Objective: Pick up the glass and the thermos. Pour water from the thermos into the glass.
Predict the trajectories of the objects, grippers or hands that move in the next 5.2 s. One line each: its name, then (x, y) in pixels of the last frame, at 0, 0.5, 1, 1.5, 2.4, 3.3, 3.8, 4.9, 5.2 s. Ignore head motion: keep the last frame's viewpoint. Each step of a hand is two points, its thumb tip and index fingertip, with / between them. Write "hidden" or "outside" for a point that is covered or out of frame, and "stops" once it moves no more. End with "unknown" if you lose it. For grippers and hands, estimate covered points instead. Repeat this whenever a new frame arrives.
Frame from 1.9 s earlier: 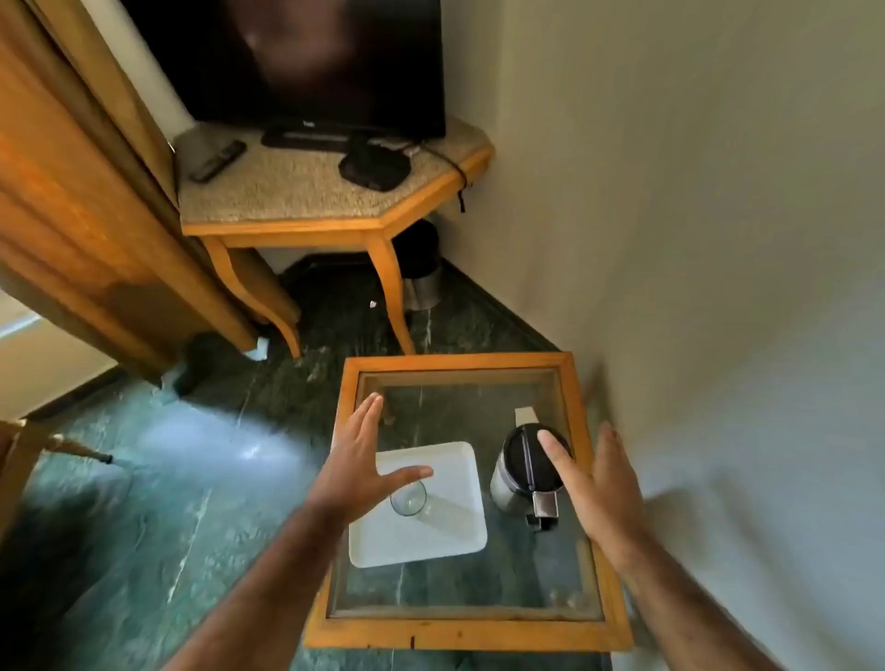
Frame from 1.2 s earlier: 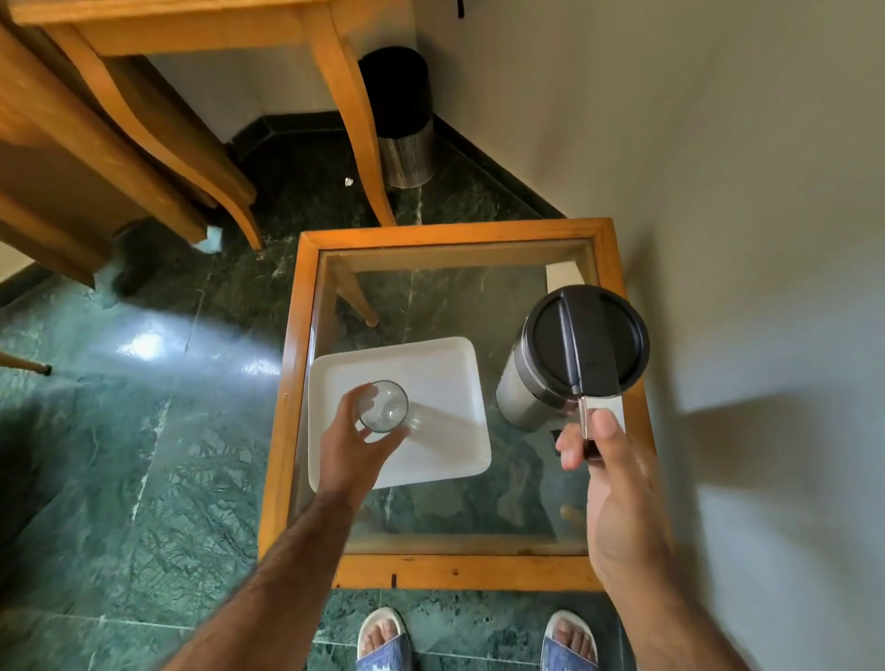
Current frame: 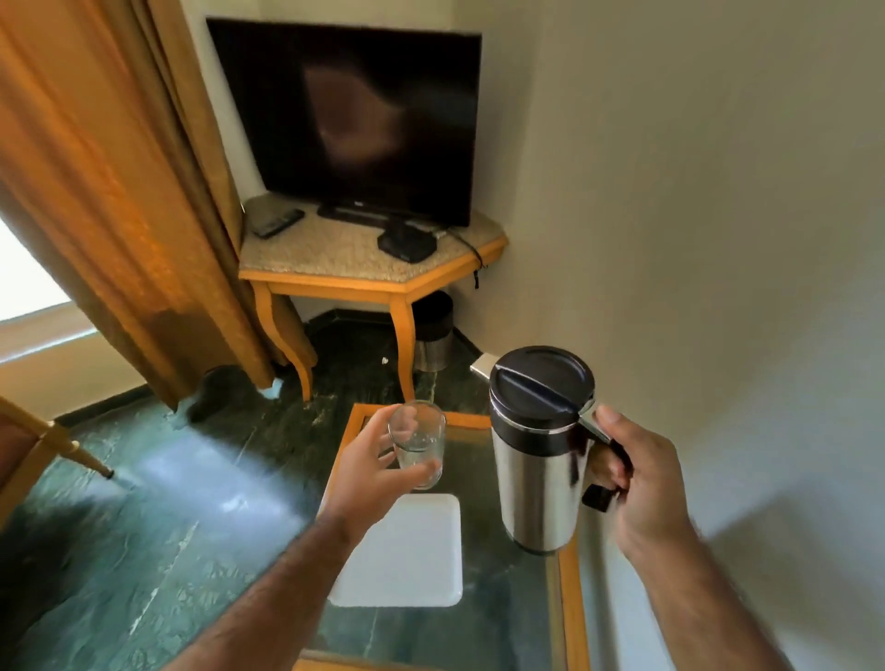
clear drinking glass: (418, 443) (377, 344) (288, 337) (271, 359) (216, 364) (235, 374) (237, 383) (217, 401) (208, 404)
steel thermos with black lid: (541, 451) (574, 353) (684, 331) hidden (712, 117) (683, 72) (711, 17) hidden hidden
left hand: (439, 465)/(419, 416) (423, 366)/(385, 295) (403, 369)/(349, 244) (380, 384)/(335, 271) (349, 383)/(298, 272) (353, 384)/(297, 291) (357, 391)/(306, 293) (338, 405)/(291, 309) (334, 405)/(281, 303)
right hand: (601, 412)/(627, 475) (621, 176)/(676, 237) outside unknown

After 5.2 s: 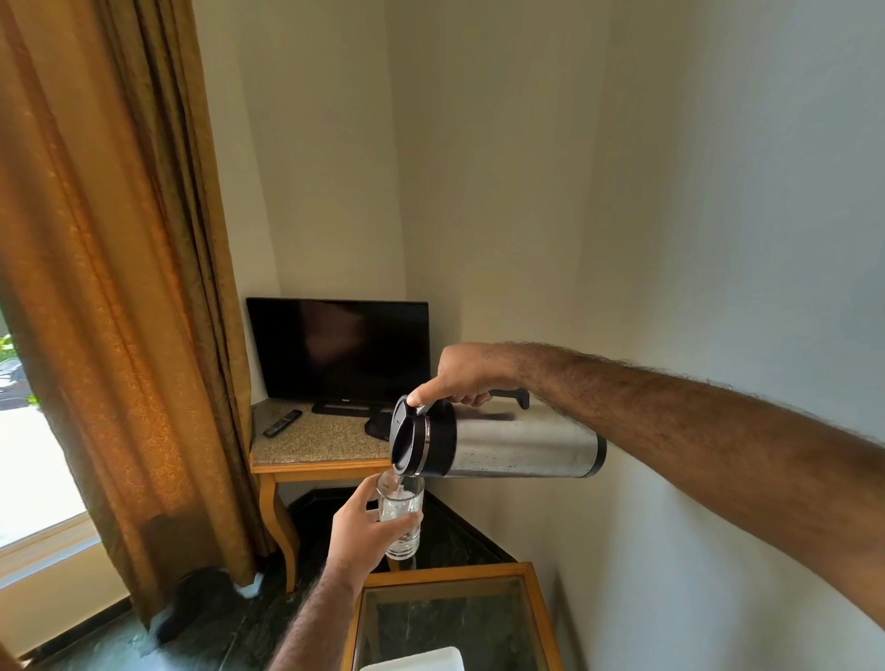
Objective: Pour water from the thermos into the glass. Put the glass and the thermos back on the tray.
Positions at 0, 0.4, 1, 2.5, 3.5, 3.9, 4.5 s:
clear drinking glass: (401, 515) (403, 517) (402, 520) (401, 519) (403, 511) (405, 525) (421, 594)
steel thermos with black lid: (496, 440) (498, 441) (497, 440) (495, 442) (483, 478) (480, 514) (505, 557)
left hand: (420, 521)/(399, 482) (421, 524)/(401, 485) (420, 528)/(399, 486) (418, 528)/(399, 484) (422, 520)/(400, 485) (426, 537)/(400, 505) (442, 614)/(419, 583)
right hand: (412, 399)/(452, 398) (411, 400)/(454, 400) (411, 399)/(455, 399) (410, 401)/(452, 403) (445, 415)/(481, 434) (488, 457)/(513, 496) (533, 544)/(532, 577)

